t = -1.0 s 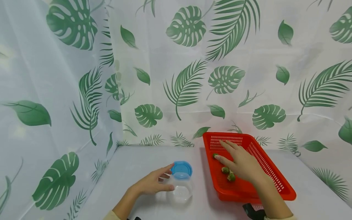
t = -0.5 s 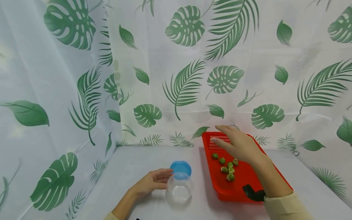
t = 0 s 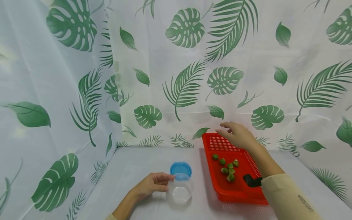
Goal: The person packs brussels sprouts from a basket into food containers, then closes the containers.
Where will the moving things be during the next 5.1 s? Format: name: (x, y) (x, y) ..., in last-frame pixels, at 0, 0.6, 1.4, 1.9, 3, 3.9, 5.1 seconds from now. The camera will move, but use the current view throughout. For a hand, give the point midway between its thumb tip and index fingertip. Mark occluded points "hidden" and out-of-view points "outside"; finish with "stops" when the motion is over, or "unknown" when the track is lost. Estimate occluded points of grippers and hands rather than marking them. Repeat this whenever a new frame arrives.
right hand: (223, 129) (222, 134) (220, 146) (220, 151) (219, 158) stops

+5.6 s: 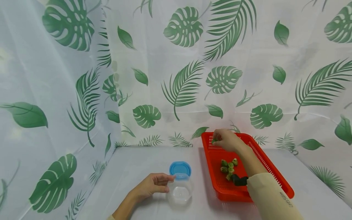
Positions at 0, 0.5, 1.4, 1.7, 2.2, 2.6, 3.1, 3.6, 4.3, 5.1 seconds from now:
green brussels sprout: (214, 141) (213, 140) (208, 151) (206, 151) (200, 158) (196, 160) (191, 164) (186, 170) (181, 177) (180, 180)
right hand: (218, 143) (218, 141) (213, 151) (210, 150) (204, 157) (200, 161) (195, 165) (191, 171) (185, 178) (184, 181)

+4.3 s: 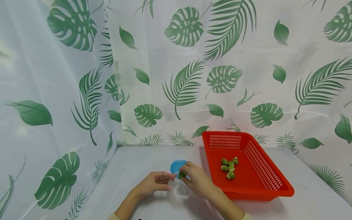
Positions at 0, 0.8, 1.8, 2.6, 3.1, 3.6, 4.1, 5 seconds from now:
green brussels sprout: (182, 175) (181, 178) (179, 183) stops
right hand: (186, 176) (185, 179) (182, 184) (183, 186) (185, 180) (190, 169) (195, 160) (208, 150)

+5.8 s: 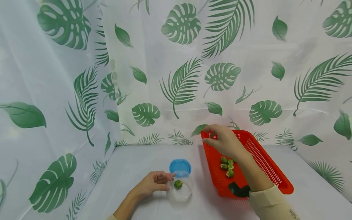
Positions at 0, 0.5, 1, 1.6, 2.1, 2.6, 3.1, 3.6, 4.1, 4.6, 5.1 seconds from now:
right hand: (208, 136) (213, 132) (220, 133) (227, 137) (231, 142) (236, 147) (238, 151) (240, 154) (240, 156) stops

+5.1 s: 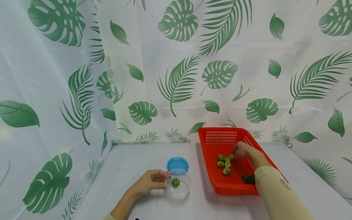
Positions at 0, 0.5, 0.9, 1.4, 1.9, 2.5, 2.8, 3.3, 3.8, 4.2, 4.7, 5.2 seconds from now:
green brussels sprout: (232, 157) (231, 156) (230, 156) (231, 153) (231, 152) (228, 148) (225, 143) (215, 134) (207, 132) (201, 136) (193, 142) (189, 148)
right hand: (238, 155) (238, 155) (238, 153) (238, 151) (237, 149) (234, 146) (231, 140) (222, 132) (215, 130) (209, 134) (201, 141) (197, 146)

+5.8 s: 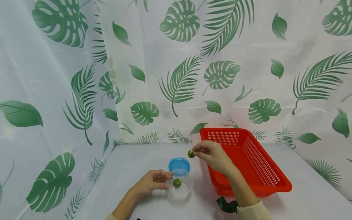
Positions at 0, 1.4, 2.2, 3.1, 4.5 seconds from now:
green brussels sprout: (191, 154) (183, 170) (179, 178) (176, 183) (173, 185)
right hand: (199, 152) (190, 168) (187, 176) (182, 181) (181, 185)

